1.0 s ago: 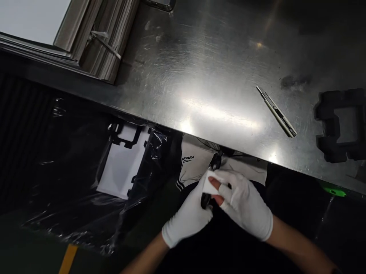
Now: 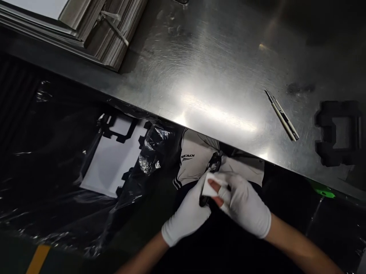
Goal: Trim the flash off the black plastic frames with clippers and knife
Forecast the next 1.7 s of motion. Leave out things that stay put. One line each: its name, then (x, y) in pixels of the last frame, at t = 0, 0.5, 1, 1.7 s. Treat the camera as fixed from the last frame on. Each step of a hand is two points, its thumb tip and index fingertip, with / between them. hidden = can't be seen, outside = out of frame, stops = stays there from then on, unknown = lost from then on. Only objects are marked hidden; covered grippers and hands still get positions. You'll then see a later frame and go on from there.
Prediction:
black plastic frame: (210, 175) (208, 172) (207, 172) (203, 170)
white sponge block: (211, 186) (201, 191) (195, 192) (176, 208)
left hand: (208, 202)/(217, 179) (204, 206)/(211, 193) (202, 207)/(207, 187) (203, 206)/(203, 178)
right hand: (213, 191)/(210, 187) (204, 195)/(201, 184) (198, 194)/(196, 190) (180, 198)/(184, 201)

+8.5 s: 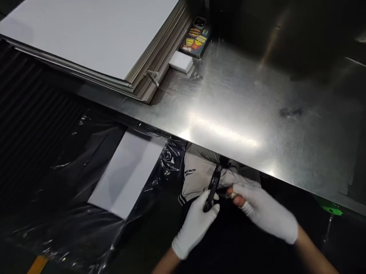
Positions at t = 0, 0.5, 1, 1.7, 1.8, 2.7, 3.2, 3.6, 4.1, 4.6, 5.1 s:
black plastic frame: (213, 188) (217, 188) (218, 187) (211, 189) (210, 190) (208, 188) (209, 188) (195, 201) (252, 130) (261, 125) (259, 128)
metal utility knife: (230, 196) hidden hidden hidden hidden hidden hidden hidden (252, 148) (244, 140) (239, 144)
white-handled trimming blade: (229, 196) (217, 202) (218, 202) (237, 207) (230, 209) (225, 211) (228, 206) (272, 200) (252, 150) (244, 140) (239, 145)
left hand: (218, 204)/(217, 199) (218, 206)/(216, 208) (220, 206)/(214, 212) (223, 216)/(217, 196) (223, 214)/(218, 196) (220, 207)/(212, 211) (218, 204)/(213, 210) (196, 201)/(200, 228) (258, 124)/(254, 146) (266, 122)/(256, 147) (260, 126)/(255, 150)
right hand: (238, 194)/(240, 206) (215, 203)/(221, 208) (216, 204)/(223, 212) (237, 205)/(239, 217) (231, 208)/(235, 220) (225, 214)/(229, 218) (230, 204)/(233, 220) (274, 196)/(267, 209) (257, 151)/(257, 148) (249, 148)/(249, 141) (249, 153)/(249, 144)

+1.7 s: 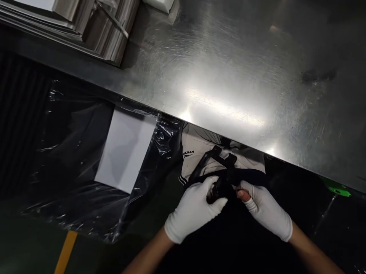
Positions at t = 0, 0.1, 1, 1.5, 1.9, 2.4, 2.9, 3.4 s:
black plastic frame: (210, 172) (209, 173) (207, 171) (208, 171) (191, 190) (269, 99) (284, 91) (278, 96)
metal utility knife: hidden hidden hidden hidden hidden (260, 128) (250, 118) (244, 123)
white-handled trimming blade: (238, 192) (231, 193) (225, 193) (229, 189) (279, 186) (260, 131) (250, 118) (244, 124)
left hand: (223, 199)/(218, 179) (224, 196)/(218, 179) (221, 190)/(212, 194) (218, 187)/(213, 193) (191, 191)/(196, 217) (280, 88)/(269, 125) (295, 84)/(273, 125) (283, 92)/(270, 129)
right hand: (239, 191)/(240, 200) (233, 193)/(236, 202) (225, 195)/(229, 199) (231, 189)/(234, 202) (282, 183)/(271, 193) (265, 132)/(267, 128) (255, 127)/(257, 119) (255, 133)/(256, 123)

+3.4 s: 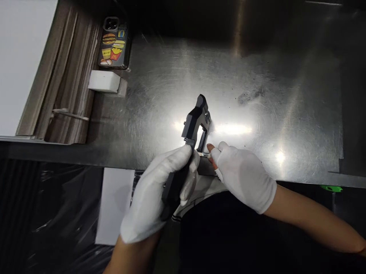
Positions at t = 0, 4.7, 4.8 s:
white-handled trimming blade: (205, 155) (224, 57) (229, 50)
left hand: (187, 147)/(194, 177) (218, 68)/(217, 81) (224, 61)/(221, 66)
right hand: (219, 160)/(216, 151) (237, 69)/(227, 70) (242, 63)/(231, 69)

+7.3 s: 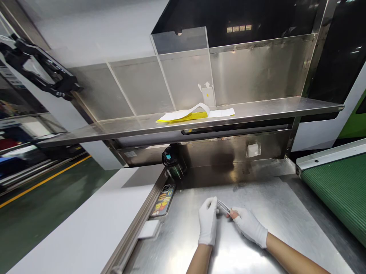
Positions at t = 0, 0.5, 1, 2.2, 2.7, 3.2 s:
left hand: (217, 198)/(217, 207) (217, 198)/(217, 207) (218, 197)/(217, 207) (221, 198)/(217, 211) (206, 194)/(217, 200) (208, 194)/(217, 201)

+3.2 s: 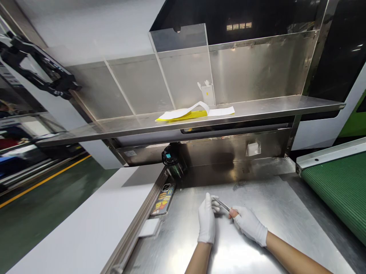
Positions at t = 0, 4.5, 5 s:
metal utility knife: (224, 206) (282, 231) (282, 231)
white-handled trimming blade: (224, 207) hidden outside

